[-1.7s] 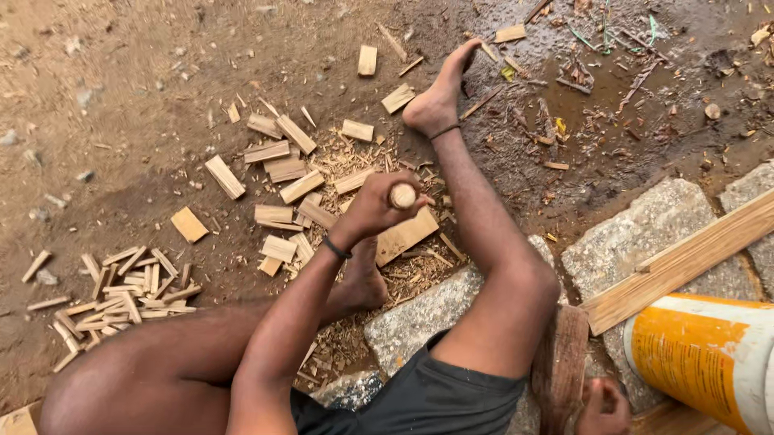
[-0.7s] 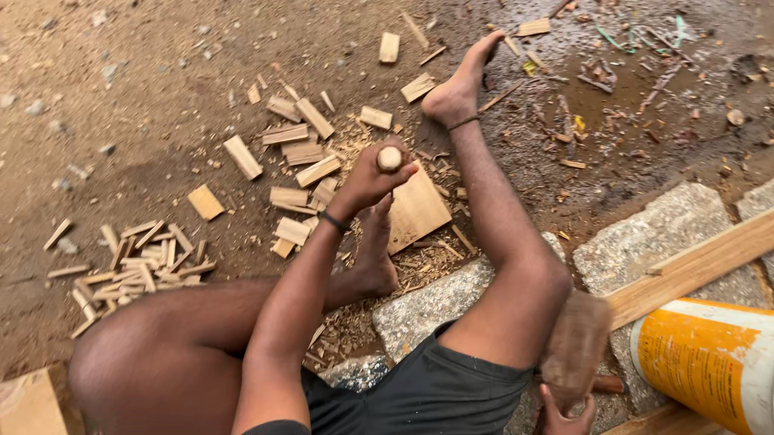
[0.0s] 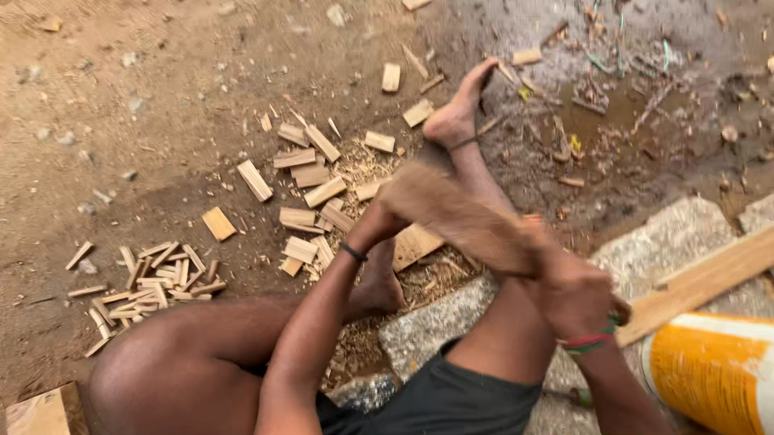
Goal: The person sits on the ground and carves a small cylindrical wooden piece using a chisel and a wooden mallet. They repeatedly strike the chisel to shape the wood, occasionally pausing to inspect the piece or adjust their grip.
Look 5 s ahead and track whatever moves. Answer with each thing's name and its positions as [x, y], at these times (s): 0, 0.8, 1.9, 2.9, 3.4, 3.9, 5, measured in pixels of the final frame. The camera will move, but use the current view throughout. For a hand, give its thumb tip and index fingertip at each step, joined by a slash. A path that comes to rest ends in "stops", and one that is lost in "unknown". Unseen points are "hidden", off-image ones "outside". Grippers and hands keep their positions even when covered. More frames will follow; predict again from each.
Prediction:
wooden-handled chisel: [394, 192] [395, 204] [409, 210] [311, 171] [217, 262] [234, 365] [256, 361]
large wooden mallet: [478, 230] [483, 211] [465, 206] [466, 210] [454, 211] stops
short thin wooden stick: hidden hidden hidden [414, 222] [384, 217] [384, 229] [384, 229]
left hand: [426, 202]/[422, 194] [409, 209]/[404, 196] [423, 219]/[423, 203] [343, 166]/[331, 165] [243, 254]/[233, 249] [206, 360]/[218, 351] [211, 342]/[230, 337]
right hand: [524, 272]/[548, 220] [510, 261]/[546, 207] [484, 264]/[524, 214] [456, 222]/[475, 200] [395, 222]/[394, 213] [408, 223]/[407, 210] [321, 239]/[314, 225]

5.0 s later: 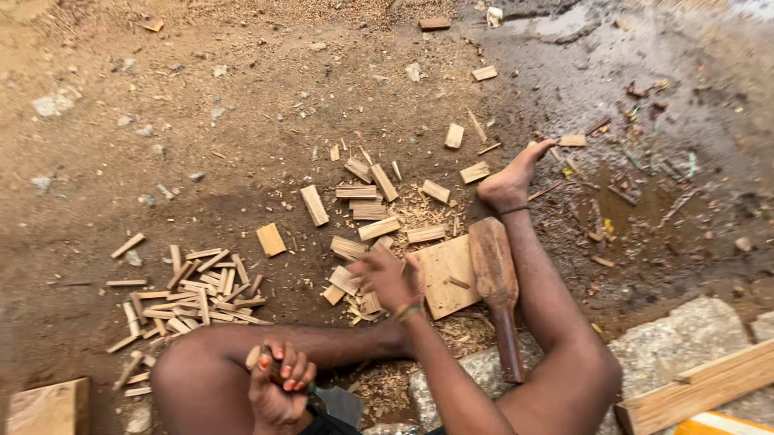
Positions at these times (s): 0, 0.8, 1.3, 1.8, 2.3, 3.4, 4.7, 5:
wooden-handled chisel: [296, 387] [295, 376] [296, 369] [313, 369] [326, 331] [458, 245] [469, 252] [471, 254]
large wooden mallet: [497, 280] [497, 280] [497, 280] [497, 280] [497, 280] [489, 272] [719, 312] [584, 272]
small brown wood block: [368, 208] [368, 208] [349, 205] [436, 246] [435, 259] hidden hidden hidden
left hand: [257, 360]/[273, 358] [266, 351]/[278, 351] [282, 344]/[287, 347] [302, 347]/[305, 348] [347, 333]/[334, 319] [484, 251]/[477, 242] [492, 258]/[480, 250] [491, 266]/[484, 252]
right hand: [365, 273]/[359, 258] [385, 203]/[389, 197] [358, 217]/[353, 213] [437, 250]/[433, 242] [436, 263]/[427, 254] [474, 321]/[493, 313] [576, 332]/[590, 329] [568, 330]/[600, 307]

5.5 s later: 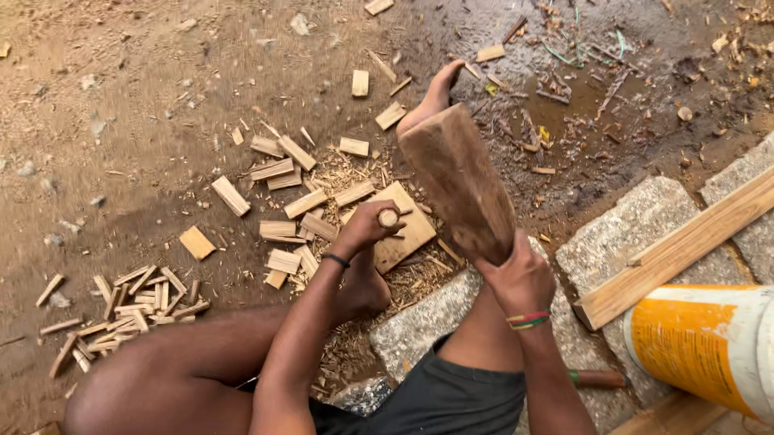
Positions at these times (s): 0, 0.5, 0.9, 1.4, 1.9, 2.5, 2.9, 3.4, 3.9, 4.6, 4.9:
wooden-handled chisel: [387, 219] [322, 190] [312, 193] [325, 195] [331, 198] [361, 200] [379, 213] [339, 190] [366, 199] stops
large wooden mallet: [466, 191] [423, 218] [424, 216] [424, 216] [424, 216] [413, 210] [410, 212] [406, 217] [477, 153] [430, 165] [465, 163]
left hand: [402, 225]/[394, 216] [358, 184]/[348, 185] [343, 184]/[334, 187] [355, 185]/[343, 185] [355, 185]/[339, 183] [387, 195]/[374, 195] [402, 218]/[389, 211] [367, 185]/[358, 188] [390, 199]/[378, 197] stops
right hand: [471, 260]/[508, 228] [448, 251]/[462, 225] [375, 217]/[370, 204] [356, 210]/[358, 209] [368, 212]/[366, 200] [433, 266]/[447, 210] [437, 260]/[448, 209] [441, 257]/[453, 210] [463, 241]/[521, 189] [471, 234]/[529, 172] [484, 232]/[553, 180]

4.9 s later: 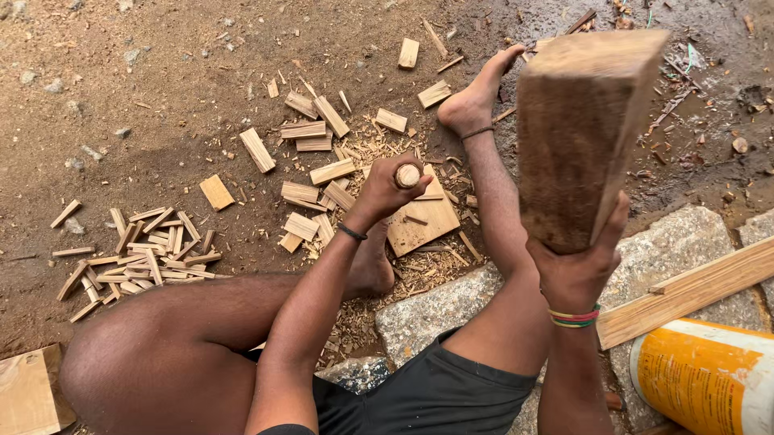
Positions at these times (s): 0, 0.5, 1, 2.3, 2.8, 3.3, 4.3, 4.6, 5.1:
wooden-handled chisel: [406, 178] [403, 173] [406, 178] [406, 149] [383, 151] [405, 188] [344, 232] stops
large wooden mallet: [580, 151] [544, 146] [480, 163] [605, 332] [568, 340] [563, 332] [549, 304] stops
short thin wooden stick: [416, 220] [416, 220] [416, 220] [416, 220] [416, 220] [416, 220] [403, 194] [398, 205] [405, 212]
small brown wood block: hidden hidden hidden [422, 209] [422, 209] [422, 209] [398, 184] [385, 202] [391, 209]
left hand: [431, 181]/[420, 178] [428, 179]/[415, 176] [428, 186]/[417, 164] [436, 151]/[422, 149] [422, 137]/[403, 138] [412, 195]/[411, 182] [384, 236]/[376, 212] [399, 224]/[396, 214] [402, 240]/[391, 232]
right hand: [532, 230]/[626, 191] [522, 229]/[611, 192] [496, 231]/[559, 178] [555, 351]/[602, 336] [535, 359]/[575, 348] [550, 263]/[567, 252] [401, 195]/[407, 187] [400, 214]/[399, 212] [398, 219]/[400, 215]

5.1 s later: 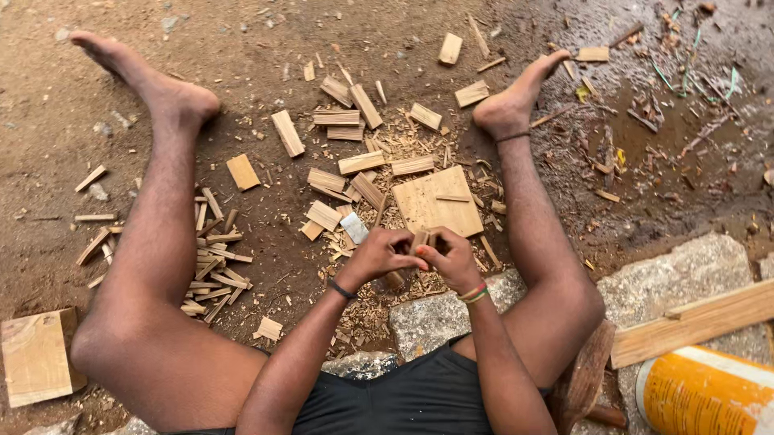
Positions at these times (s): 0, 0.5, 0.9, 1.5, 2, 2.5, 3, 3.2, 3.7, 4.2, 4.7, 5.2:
wooden-handled chisel: [368, 247] [368, 247] [368, 247] [368, 247] [368, 247] [368, 247] [368, 247] [368, 247] [355, 255] [363, 247] [458, 220] [432, 134]
short thin wooden stick: [432, 242] [466, 258] hidden hidden hidden hidden hidden hidden hidden hidden hidden hidden
small brown wood block: [420, 240] [415, 247] [383, 220] [357, 222] [356, 223] [326, 233] hidden hidden hidden hidden hidden hidden
thin split wooden stick: [452, 198] [452, 198] [452, 204] [404, 209] [372, 222] hidden hidden hidden hidden hidden hidden hidden
small rectangular striped wood block: [327, 180] [327, 180] [327, 180] [327, 180] [327, 180] [327, 180] [327, 180] [327, 180] [307, 186] [394, 171] [517, 231] [444, 211]
left hand: [422, 267]/[410, 256] [416, 246]/[416, 253] [382, 219]/[384, 225] [338, 209]/[368, 204] [336, 205]/[362, 200] [336, 240]/[325, 237] [233, 268]/[233, 255] [286, 261]/[268, 237] [379, 292]/[392, 281] [392, 281]/[395, 272] [461, 193]/[451, 189] [494, 113]/[479, 109]
right hand: [420, 245]/[422, 240] [469, 229]/[458, 239] [462, 200]/[471, 191] [402, 211]/[405, 207] [403, 203]/[395, 194] [416, 235]/[417, 228] [396, 235]/[403, 225] [377, 210]/[379, 205] [316, 199]/[317, 177] [382, 191]/[384, 181] [490, 213]/[493, 202] [428, 198]/[425, 192]

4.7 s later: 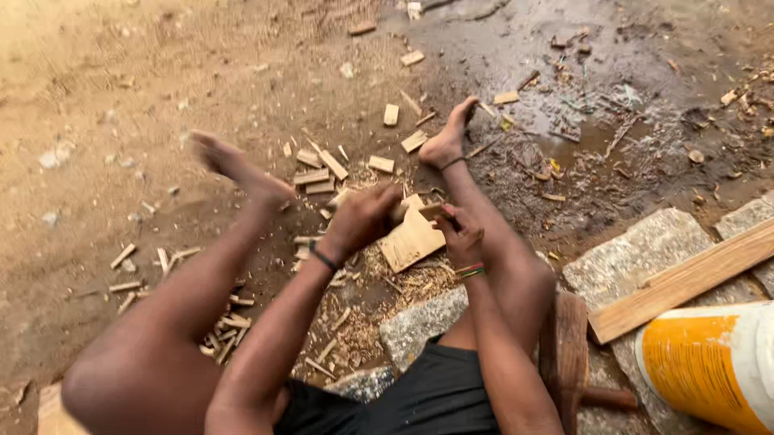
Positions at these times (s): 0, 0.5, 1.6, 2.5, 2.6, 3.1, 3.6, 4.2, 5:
wooden-handled chisel: [385, 210] [348, 152] [370, 163] [408, 198] [408, 200] [420, 226] [424, 210] [414, 217] hidden
large wooden mallet: [567, 360] [567, 360] [567, 360] [567, 360] [567, 360] [581, 379] [579, 371] [623, 238] [450, 238]
small rectangular striped wood block: [432, 211] [403, 232] [384, 227] hidden hidden hidden hidden hidden hidden
left hand: [402, 206]/[394, 205] [402, 141]/[392, 141] [385, 169]/[373, 163] [428, 209]/[417, 202] [428, 211]/[417, 203] [437, 248]/[433, 235] [446, 232]/[440, 222] [438, 235]/[429, 229] [432, 239]/[432, 226]
right hand: [439, 225]/[438, 216] [402, 237]/[398, 233] [432, 228]/[433, 213] [611, 379]/[610, 379] [606, 384]/[607, 387] [591, 398]/[614, 411] [559, 408]/[601, 411] [559, 312]/[592, 303] [490, 296]/[517, 262]

